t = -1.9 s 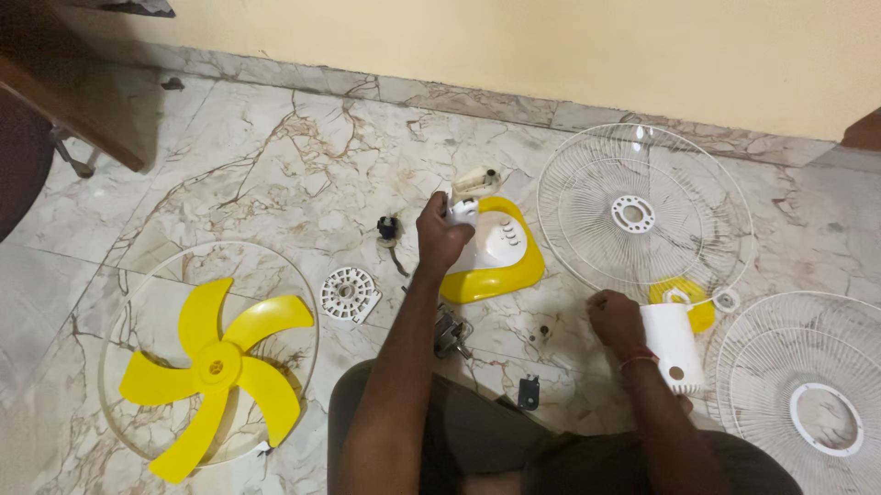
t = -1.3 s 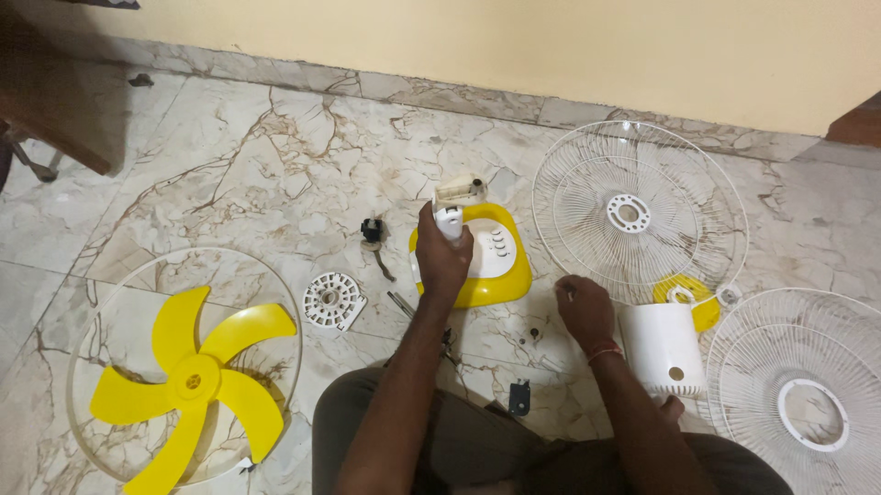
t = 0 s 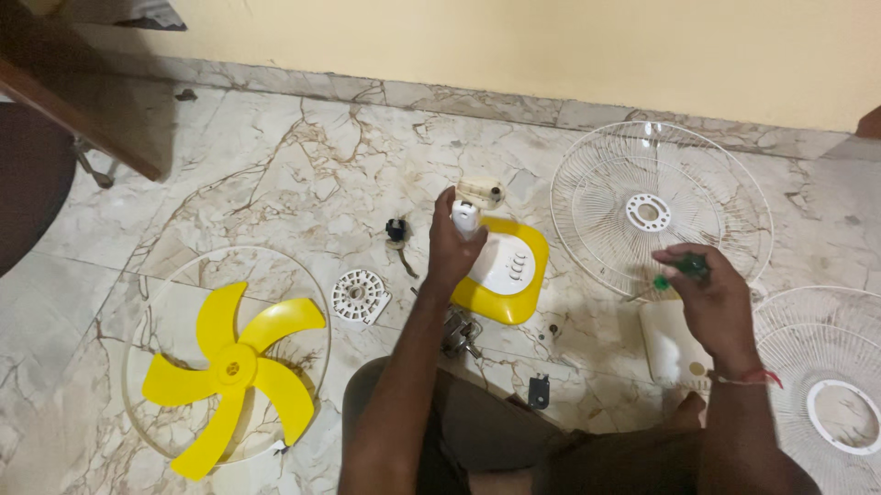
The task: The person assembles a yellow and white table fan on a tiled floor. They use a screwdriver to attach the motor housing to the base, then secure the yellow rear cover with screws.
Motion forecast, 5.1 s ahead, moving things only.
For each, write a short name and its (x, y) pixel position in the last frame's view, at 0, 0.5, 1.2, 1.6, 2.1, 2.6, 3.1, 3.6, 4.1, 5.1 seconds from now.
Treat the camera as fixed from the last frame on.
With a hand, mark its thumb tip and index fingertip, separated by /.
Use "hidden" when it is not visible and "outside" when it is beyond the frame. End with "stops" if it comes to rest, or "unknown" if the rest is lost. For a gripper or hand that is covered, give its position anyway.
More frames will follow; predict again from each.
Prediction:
yellow and white fan base with neck: (491, 261) (511, 265) (526, 269) (533, 421) (558, 465) (529, 446) (550, 463) (548, 452) (557, 455) (553, 470)
green-handled screwdriver: (666, 281) (721, 361) (734, 342) (749, 417) (617, 378) (602, 423) stops
white knob with metal bolt: hidden hidden (471, 156) (497, 285) (560, 298) (597, 304) (600, 310) (603, 315) (605, 319) (551, 363)
left hand: (485, 225)/(454, 184) (499, 208)/(490, 164) (434, 177)/(427, 150) (396, 255)/(435, 227) (470, 242)/(512, 227) (600, 289)/(588, 257) (599, 342)/(590, 291) (595, 342)/(579, 317) (563, 329)/(581, 305) (509, 340)/(545, 324)
right hand: (668, 271)/(673, 252) (666, 303)/(672, 292) (711, 287)/(713, 273) (707, 290)/(706, 275) (581, 324)/(585, 321) (573, 325)/(580, 317) (623, 313)/(596, 318) (615, 316)/(595, 326) (604, 333)/(606, 310) (581, 388)/(571, 375)

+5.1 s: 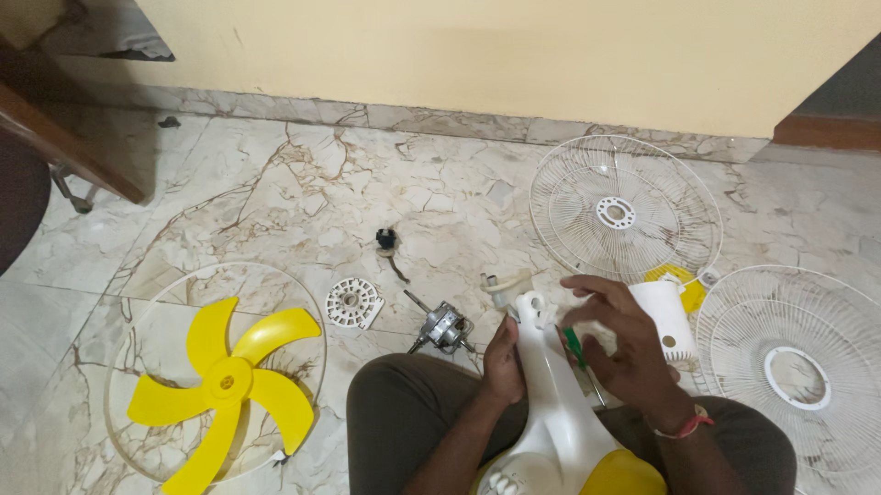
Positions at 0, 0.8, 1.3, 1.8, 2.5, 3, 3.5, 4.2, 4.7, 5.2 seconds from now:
white knob with metal bolt: hidden (570, 294) (595, 263) (587, 253) (595, 266) (571, 288) (577, 276) (580, 251) (586, 237) (588, 234)
right hand: (575, 336)/(566, 322) (551, 325)/(548, 312) (563, 308)/(548, 284) (551, 323)/(541, 307) (575, 315)/(549, 289) (533, 320)/(531, 298) (557, 304)/(539, 306) (555, 300)/(561, 281) (561, 297)/(552, 265) (565, 305)/(543, 295)

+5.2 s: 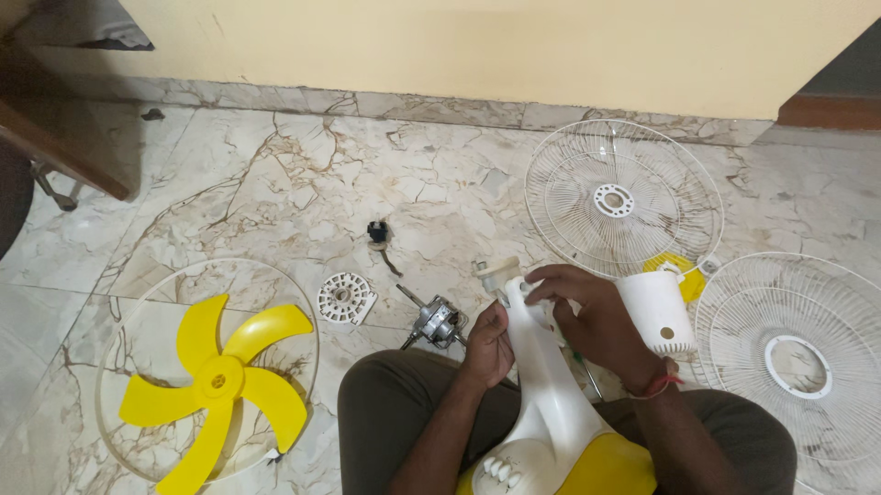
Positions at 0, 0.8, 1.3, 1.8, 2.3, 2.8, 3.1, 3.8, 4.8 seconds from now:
green-handled screwdriver: (582, 360) (582, 360) (582, 360) (582, 360) (582, 360) (582, 360) (582, 360) (610, 304) (562, 306)
white knob with metal bolt: (541, 297) (532, 313) hidden hidden (540, 195) (544, 286) (526, 273) stops
left hand: (496, 309)/(520, 309) (496, 309)/(522, 304) (498, 310)/(521, 307) (498, 316)/(520, 302) (472, 336)/(528, 319) (479, 334)/(527, 312) (477, 330)/(524, 310) (475, 321)/(520, 307) (446, 311)/(521, 306)
right hand: (555, 304)/(532, 293) (552, 312)/(543, 267) (551, 306)/(548, 272) (580, 298)/(578, 274) (601, 291)/(600, 267) (554, 306)/(557, 298) (569, 299)/(571, 292) (624, 285)/(635, 275) (588, 305)/(630, 281)

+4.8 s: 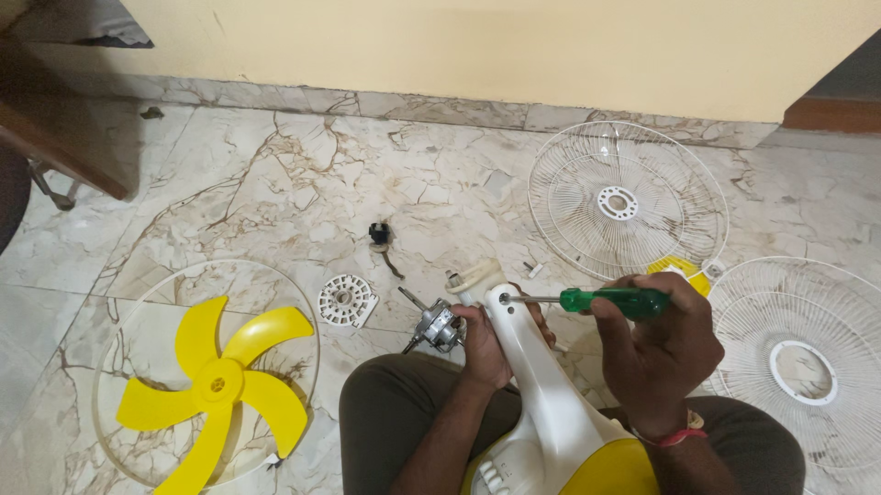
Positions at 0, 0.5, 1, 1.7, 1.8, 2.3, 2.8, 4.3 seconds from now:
green-handled screwdriver: (578, 300) (573, 304) (546, 276) (535, 313) (535, 311) (565, 300) (548, 296) (545, 291)
left hand: (451, 308)/(526, 303) (465, 301)/(526, 300) (422, 261)/(502, 275) (451, 290)/(519, 293) (452, 289)/(518, 292) (456, 284)/(517, 284) (432, 293)/(515, 289) (441, 285)/(524, 287)
right hand: (598, 301)/(642, 277) (584, 309)/(617, 285) (572, 268)/(579, 257) (610, 293)/(602, 325) (616, 291)/(602, 328) (598, 296)/(582, 280) (566, 303)/(586, 274) (579, 292)/(587, 266)

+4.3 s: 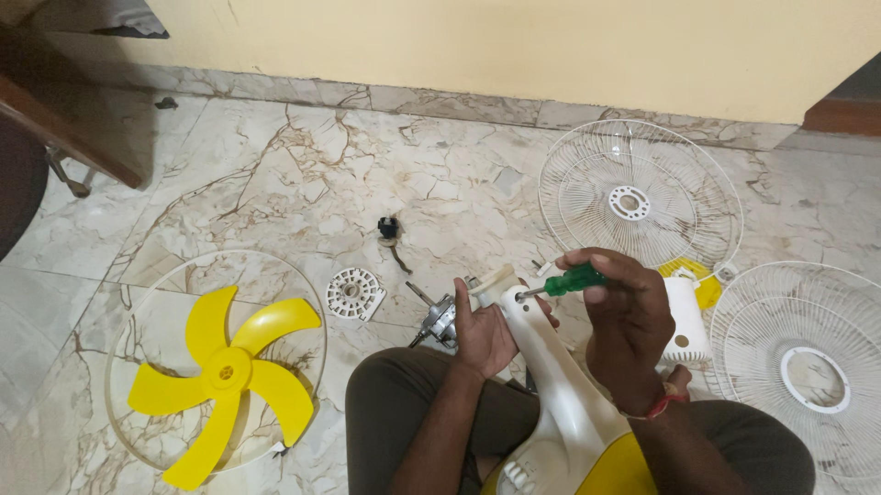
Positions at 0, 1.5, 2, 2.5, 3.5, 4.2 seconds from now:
left hand: (449, 281)/(533, 285) (446, 280)/(530, 287) (445, 280)/(532, 288) (446, 280)/(534, 289) (444, 280)/(530, 287) (452, 274)/(515, 267)
right hand: (590, 289)/(599, 264) (555, 299)/(587, 268) (569, 279)/(581, 259) (567, 284)/(582, 264) (545, 284)/(581, 265) (539, 275)/(573, 254)

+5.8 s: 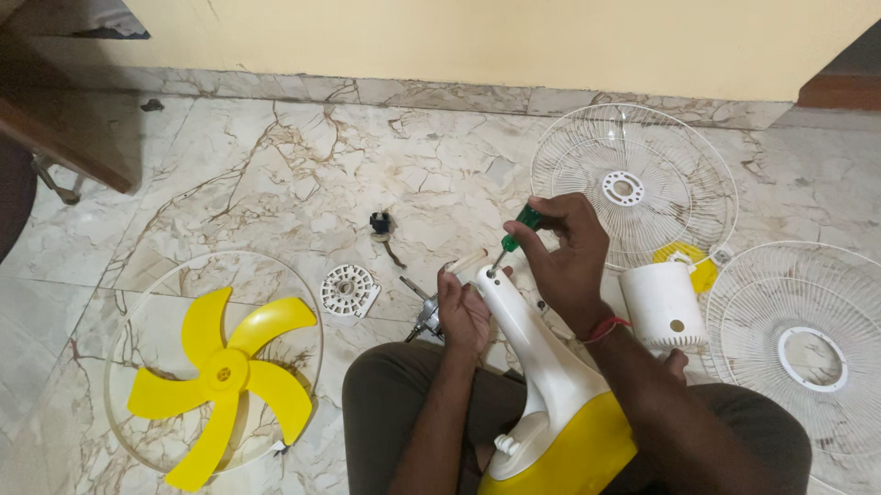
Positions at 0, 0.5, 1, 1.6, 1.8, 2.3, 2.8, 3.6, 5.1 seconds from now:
yellow and white fan base with neck: (559, 399) (549, 390) (561, 399) (570, 407) (569, 407) (570, 408) (568, 410) (554, 412) (556, 449)
green-handled screwdriver: (512, 241) (494, 231) (522, 240) (543, 253) (542, 257) (540, 256) (538, 256) (530, 263) (531, 299)
left hand: (444, 273)/(461, 255) (447, 268)/(461, 267) (458, 267)/(484, 252) (480, 275)/(502, 260) (483, 275)/(510, 266) (486, 278)/(510, 267) (486, 279)/(504, 265) (479, 279)/(502, 269) (481, 308)/(506, 299)
right hand: (510, 228)/(533, 205) (475, 224)/(496, 202) (528, 232)/(535, 209) (564, 250)/(579, 225) (541, 264)/(578, 240) (555, 250)/(566, 229) (553, 252)/(567, 233) (519, 268)/(548, 247) (543, 287)/(553, 265)

